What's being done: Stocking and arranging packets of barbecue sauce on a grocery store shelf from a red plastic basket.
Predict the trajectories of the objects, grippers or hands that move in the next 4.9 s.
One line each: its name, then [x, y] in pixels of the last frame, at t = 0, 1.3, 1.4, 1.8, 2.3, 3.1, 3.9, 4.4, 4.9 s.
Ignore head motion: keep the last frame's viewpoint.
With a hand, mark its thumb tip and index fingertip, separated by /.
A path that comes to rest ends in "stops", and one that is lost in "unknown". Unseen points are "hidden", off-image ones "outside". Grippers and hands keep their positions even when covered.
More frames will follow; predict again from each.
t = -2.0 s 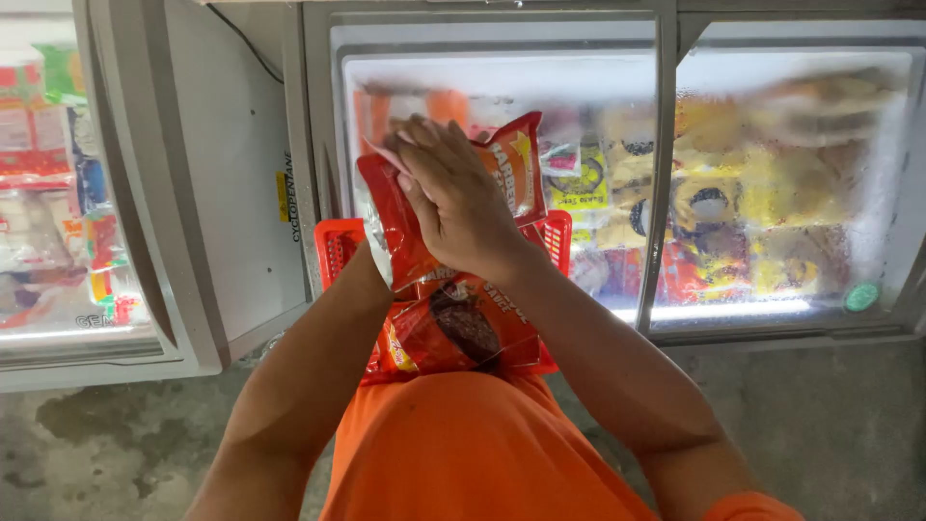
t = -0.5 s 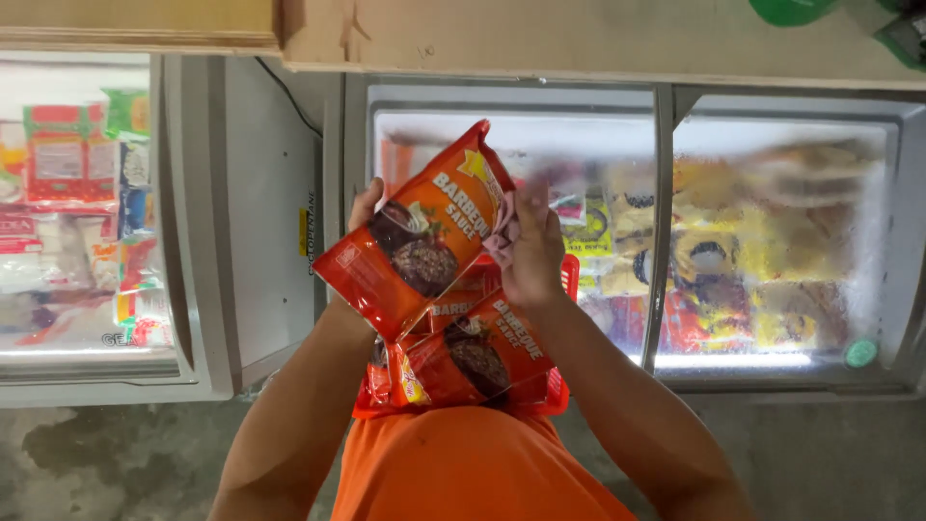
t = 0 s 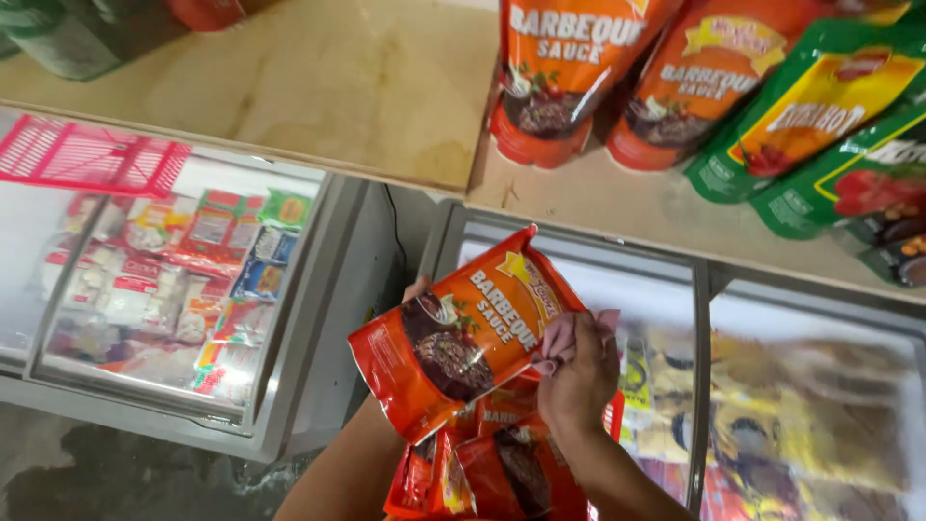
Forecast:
orange barbecue sauce pouch: [466, 330] outside outside outside outside outside stops
pink wiping cloth: [561, 340] outside outside outside [323, 91] [312, 118] [305, 121] stops
left hand: [423, 273]/[493, 277] outside outside outside [268, 78]/outside [168, 48]/outside [184, 55]/[14, 3] [190, 63]/[24, 18] [190, 62]/[32, 25]
right hand: [585, 315]/[571, 329] outside outside outside [326, 114]/[301, 66] [311, 118]/[306, 84] [305, 119]/[300, 88] stops

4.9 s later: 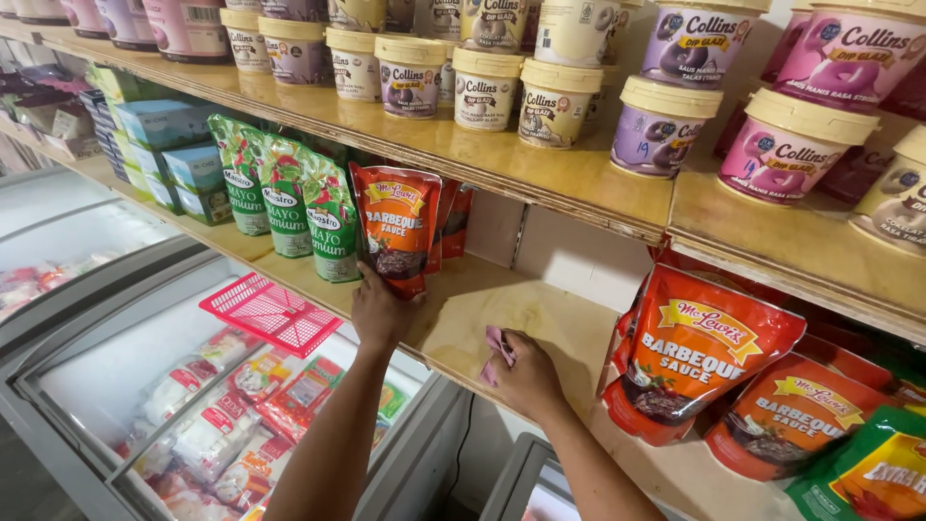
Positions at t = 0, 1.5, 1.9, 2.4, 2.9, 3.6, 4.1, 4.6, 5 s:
pink wiping cloth: [495, 352] outside outside outside outside outside outside outside outside
left hand: [425, 296]/[356, 262] outside outside outside outside outside outside outside outside
right hand: [497, 353]/[501, 331] outside outside outside outside outside outside outside outside

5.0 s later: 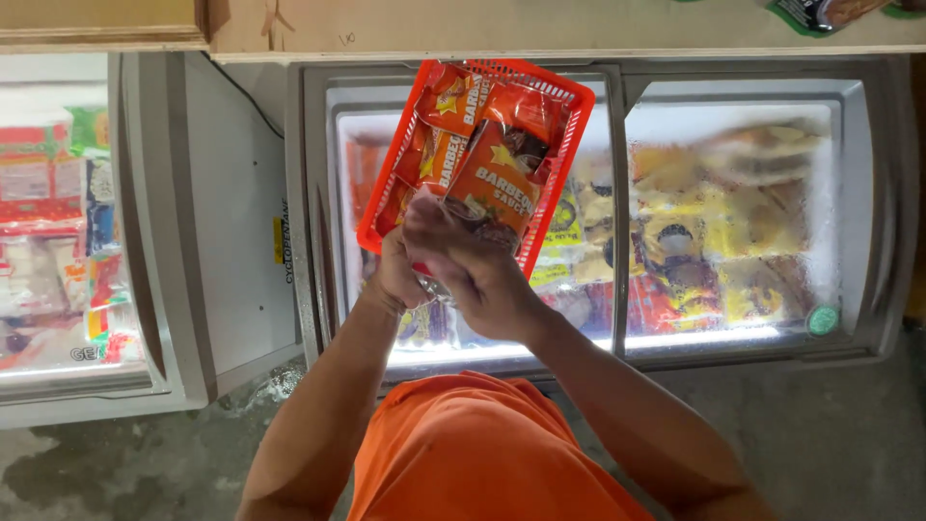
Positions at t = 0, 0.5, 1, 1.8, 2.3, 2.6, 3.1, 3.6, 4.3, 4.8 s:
orange barbecue sauce pouch: [482, 207] [462, 205] [460, 216] [479, 211] [493, 218] [454, 224] [461, 266] [447, 213] [441, 202] [405, 200]
pink wiping cloth: [434, 246] [465, 217] [514, 172] [565, 249] [515, 222] [499, 222] [469, 222] [477, 221] [479, 206] [480, 197]
left hand: [427, 241]/[449, 244] [402, 238]/[444, 206] [405, 243]/[447, 202] [410, 228]/[461, 197] [455, 211]/[499, 201] [420, 213]/[467, 193] [432, 221]/[479, 216] [387, 190]/[438, 166] [391, 199]/[430, 175] [349, 185]/[394, 150]
right hand: [433, 263]/[415, 245] [478, 240]/[467, 215] [504, 199]/[500, 163] [544, 234]/[544, 233] [504, 192]/[500, 185] [467, 219]/[455, 188] [470, 232]/[457, 197] [448, 274]/[431, 247] [437, 255]/[451, 248] [480, 200]/[480, 160]

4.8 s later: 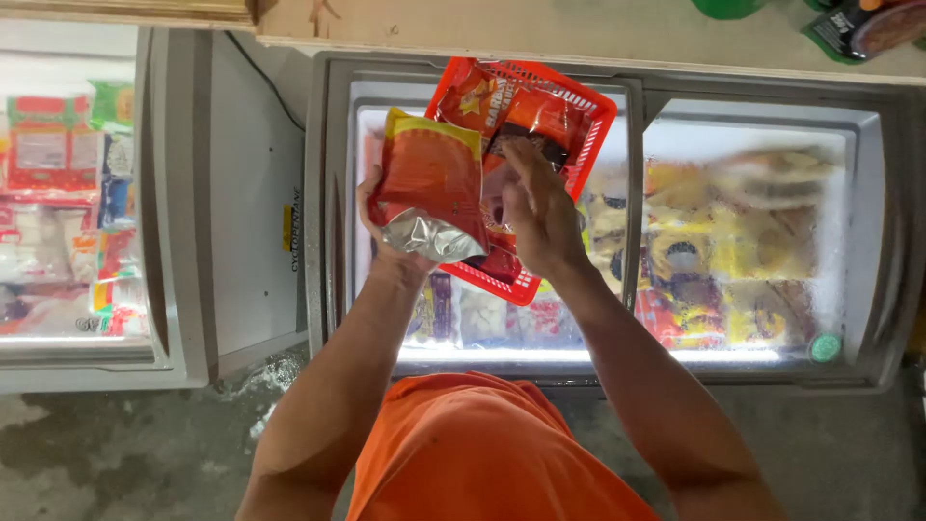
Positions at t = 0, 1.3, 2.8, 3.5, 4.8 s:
orange barbecue sauce pouch: [430, 185] [433, 165] [317, 225] outside hidden
left hand: [374, 167]/[419, 135] [363, 151]/[422, 119] [302, 207]/[354, 159] outside outside
right hand: [504, 189]/[507, 149] [437, 252]/[428, 236] [394, 247]/[395, 171] [195, 34]/outside outside

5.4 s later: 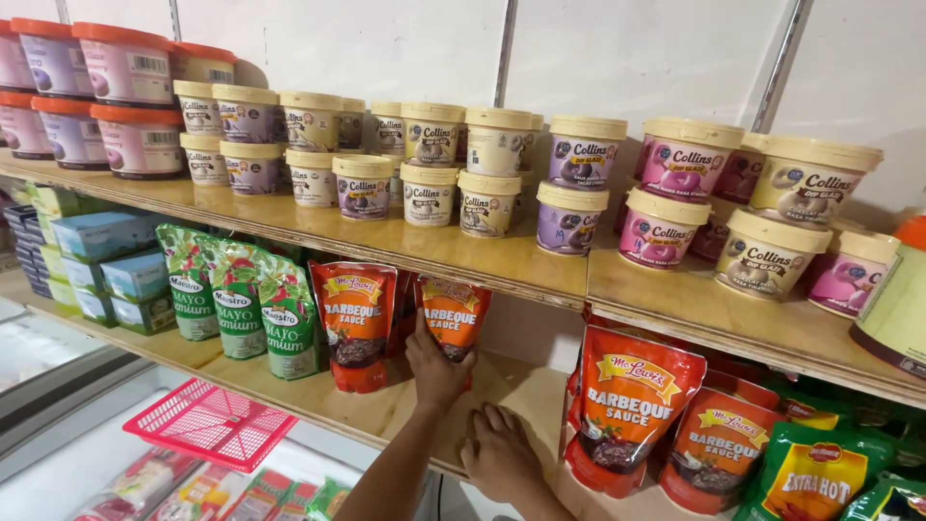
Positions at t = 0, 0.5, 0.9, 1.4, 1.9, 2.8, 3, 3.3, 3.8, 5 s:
left hand: [474, 351]/[417, 310] [470, 331]/[425, 310] [473, 326]/[449, 334] [475, 317]/[437, 310] [464, 345]/[447, 357] [473, 372]/[442, 355] [484, 390]/[458, 365] [500, 430]/[477, 403] outside outside
right hand: [468, 440]/[476, 413] [463, 446]/[475, 413] [461, 444]/[473, 410] [462, 441]/[474, 410] [464, 442]/[475, 411] [472, 441]/[483, 419] [477, 450]/[485, 445] outside/[517, 512] outside outside

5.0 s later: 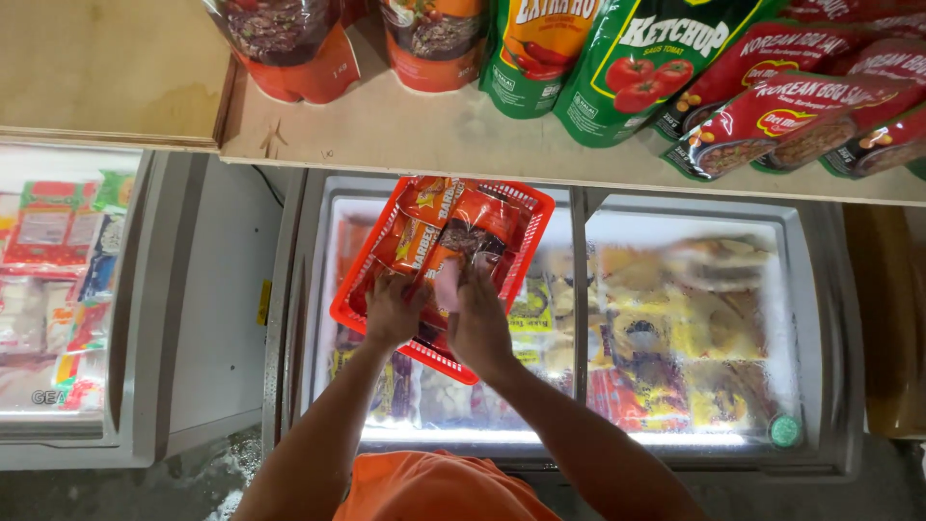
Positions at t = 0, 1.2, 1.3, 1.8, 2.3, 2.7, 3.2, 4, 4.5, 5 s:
orange barbecue sauce pouch: [473, 246] [461, 247] [448, 269] [472, 314] [438, 258] [439, 262] [448, 260] [415, 238] [406, 237] [413, 228]
pink wiping cloth: [450, 282] [431, 275] [464, 271] [490, 232] [513, 197] [398, 276] [449, 260] [490, 254] [465, 252] [440, 249]
left hand: [424, 292]/[416, 277] [420, 277]/[431, 275] [419, 275]/[430, 264] [406, 240]/[416, 234] [373, 268]/[392, 258] [368, 273]/[384, 258] [414, 245]/[423, 247] [371, 218]/[373, 204] [364, 219]/[373, 201] [360, 197]/[369, 185]
right hand: [456, 312]/[460, 278] [434, 280]/[428, 256] [458, 270]/[459, 250] [487, 238]/[448, 243] [504, 214]/[505, 198] [415, 285]/[409, 265] [444, 270]/[442, 233] [422, 242]/[427, 232] [434, 245]/[430, 242] [445, 225]/[439, 211]

